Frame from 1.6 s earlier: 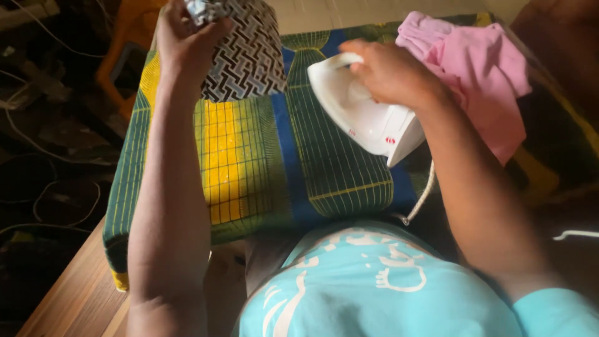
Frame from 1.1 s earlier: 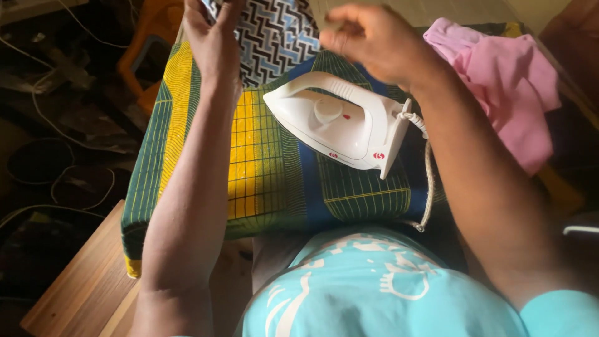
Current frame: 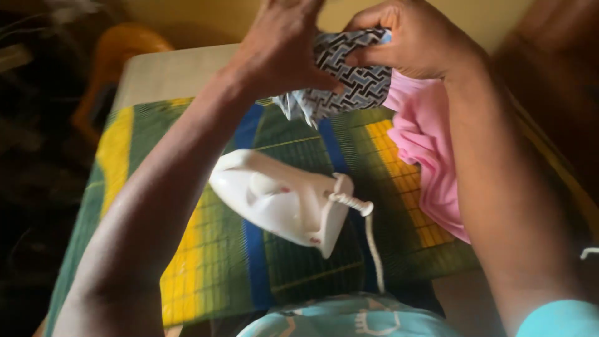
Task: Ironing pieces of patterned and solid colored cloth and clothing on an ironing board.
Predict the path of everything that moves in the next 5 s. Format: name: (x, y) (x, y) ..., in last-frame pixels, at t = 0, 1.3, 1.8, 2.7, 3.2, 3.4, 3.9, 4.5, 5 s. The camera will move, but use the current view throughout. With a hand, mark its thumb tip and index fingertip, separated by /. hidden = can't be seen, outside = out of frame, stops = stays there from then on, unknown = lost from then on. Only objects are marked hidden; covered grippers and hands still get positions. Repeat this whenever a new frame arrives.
white electric iron: (281, 201) (281, 201) (281, 201) (281, 201) (281, 201) (281, 201) (281, 201) (281, 201) (301, 185)
black, white and blue patterned garment: (342, 75) (465, 25) outside (464, 11) (465, 12) (473, 1) (448, 76) stops
pink shirt with navy sleeves: (429, 150) (429, 150) (429, 150) (429, 150) (429, 150) (429, 150) (450, 139) (369, 48) (222, 100)
left hand: (341, 85)/(339, 4) (423, 64)/(394, 66) (428, 64)/(415, 67) (409, 64)/(384, 59) (407, 61)/(393, 65) (407, 56)/(385, 47) (385, 83)/(373, 79) (376, 70)/outside (211, 19)/(180, 2)
right hand: (353, 61)/(345, 40) (452, 76)/(463, 73) (444, 66)/(448, 65) (444, 63)/(454, 54) (450, 64)/(460, 56) (454, 64)/(470, 67) (464, 111)/(486, 104) (385, 5)/outside (273, 183)/(269, 143)

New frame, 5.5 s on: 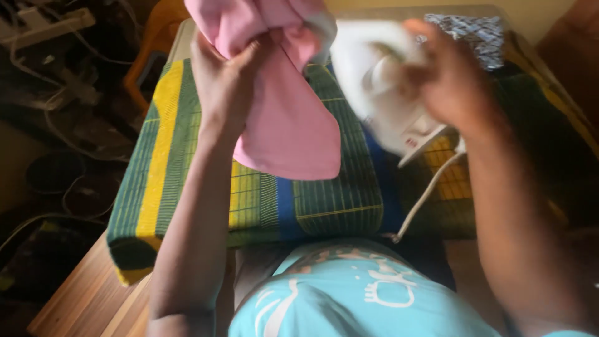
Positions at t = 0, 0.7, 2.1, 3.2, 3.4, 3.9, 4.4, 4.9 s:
white electric iron: (388, 86) (502, 31) (499, 34) outside stops
pink shirt with navy sleeves: (281, 94) (455, 100) (414, 95) (380, 75) (349, 73) (333, 91) (311, 126) (303, 113)
left hand: (270, 37)/(250, 17) (457, 73)/(426, 56) (426, 71)/(415, 52) (287, 84)/(274, 74) (225, 37)/(226, 12) (185, 43)/(191, 24) (236, 83)/(205, 53) (325, 182)/(318, 143)
right hand: (399, 70)/(398, 40) (499, 58)/(499, 51) (487, 68)/(495, 57) (464, 47)/(474, 22) (480, 41)/(491, 22) (494, 9)/outside (397, 75)/(402, 52) (376, 162)/(372, 149)

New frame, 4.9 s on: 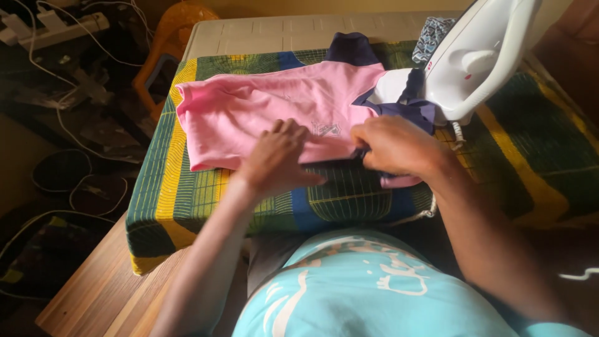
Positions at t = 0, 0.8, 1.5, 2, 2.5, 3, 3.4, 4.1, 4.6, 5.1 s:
pink shirt with navy sleeves: (295, 112) (309, 71) (266, 82) (290, 118) (294, 121) (299, 92) (306, 30) (317, 100) (285, 126) (285, 126)
left hand: (317, 181)/(310, 142) (165, 67)/(169, 43) (299, 152)/(291, 157) (238, 117)/(209, 112) (221, 150)/(206, 147) (201, 87)/(213, 81) (234, 68)/(245, 64) (255, 163)/(259, 152) (268, 161)/(252, 147) (379, 192)/(359, 132)
right hand: (369, 161)/(365, 148) (453, 11)/outside (375, 22)/outside (339, 165)/(366, 161) (337, 197)/(345, 167) (397, 86)/(388, 81) outside (399, 145)/(404, 147) (473, 110)/(487, 117) (482, 67)/(489, 61)

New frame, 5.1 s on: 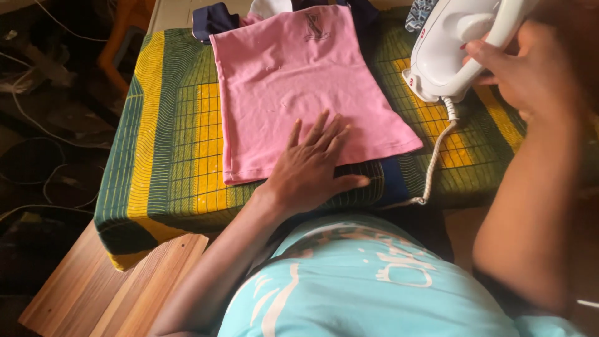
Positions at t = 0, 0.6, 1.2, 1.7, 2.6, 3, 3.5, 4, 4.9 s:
white electric iron: (465, 42) (436, 79) (354, 109) (337, 115) (319, 104) (309, 110) (307, 119) (304, 144) (268, 139)
left hand: (368, 181)/(347, 120) (404, 167)/(413, 159) (281, 78)/(282, 82) (305, 83)/(312, 65) (293, 83)/(291, 64) (282, 93)/(286, 73) (281, 100)/(284, 78) (289, 125)/(290, 108) (245, 108)/(250, 92)
right hand: (470, 48)/(477, 41) (431, 38)/(434, 51) (336, 70)/(351, 72) (315, 74)/(325, 71) (293, 69)/(311, 67) (286, 73)/(304, 76) (281, 79)/(299, 77) (295, 112)/(292, 106) (245, 93)/(263, 89)

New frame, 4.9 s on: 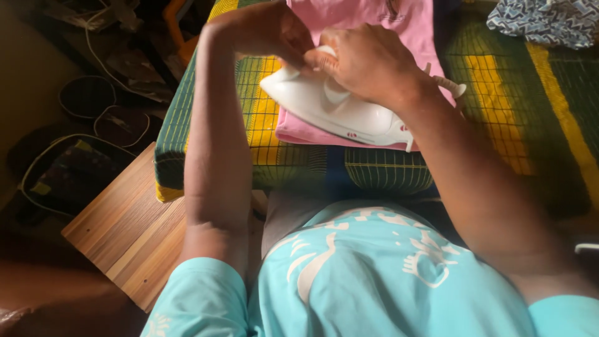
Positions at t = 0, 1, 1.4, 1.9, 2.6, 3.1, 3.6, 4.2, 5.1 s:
white electric iron: (339, 105) (360, 87) (386, 107) (414, 79) (405, 95) (435, 53) (423, 86) (450, 99) (417, 82)
pink shirt with navy sleeves: (370, 19) (370, 19) (370, 19) (370, 19) (370, 19) (370, 19) (334, 75) (343, 73) (356, 23)
left hand: (304, 75)/(311, 61) (319, 65)/(326, 44) (292, 47)/(277, 48) (288, 68)/(280, 71) (273, 68)/(261, 74) (278, 102)/(269, 97) (289, 50)/(266, 35) (279, 17)/(277, 6) (342, 110)/(338, 112)
right hand: (310, 59)/(326, 58) (342, 39)/(352, 39) (366, 65)/(371, 65) (406, 42)/(423, 29) (395, 60)/(404, 52) (442, 6)/(449, 10) (430, 36)/(417, 10) (460, 48)/(444, 22) (421, 25)/(416, 15)

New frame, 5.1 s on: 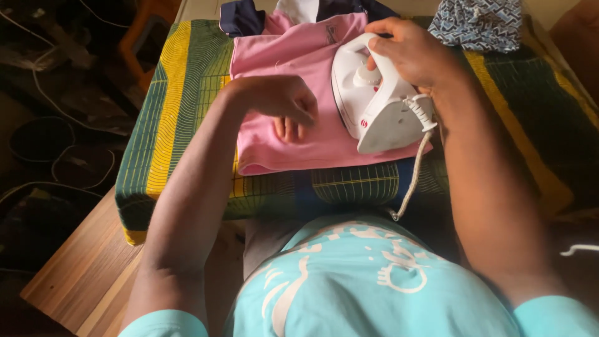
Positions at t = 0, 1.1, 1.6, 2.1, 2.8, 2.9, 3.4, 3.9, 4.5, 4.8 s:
white electric iron: (376, 95) (335, 114) (331, 111) (325, 112) (325, 149) (323, 150) (306, 156) (322, 145) (340, 135) (341, 127)
left hand: (309, 130)/(305, 131) (312, 67)/(308, 45) (303, 65)/(296, 43) (295, 73)/(286, 50) (280, 103)/(282, 81) (276, 116)/(281, 98) (261, 125)/(256, 110) (279, 120)/(273, 102) (292, 91)/(302, 75) (309, 79)/(315, 57)
right hand: (372, 44)/(366, 34) (312, 60)/(304, 63) (310, 59)/(293, 54) (308, 58)/(288, 48) (323, 111)/(279, 94) (326, 114)/(281, 100) (301, 117)/(262, 108) (322, 107)/(290, 103) (339, 89)/(319, 83) (339, 81)/(322, 83)

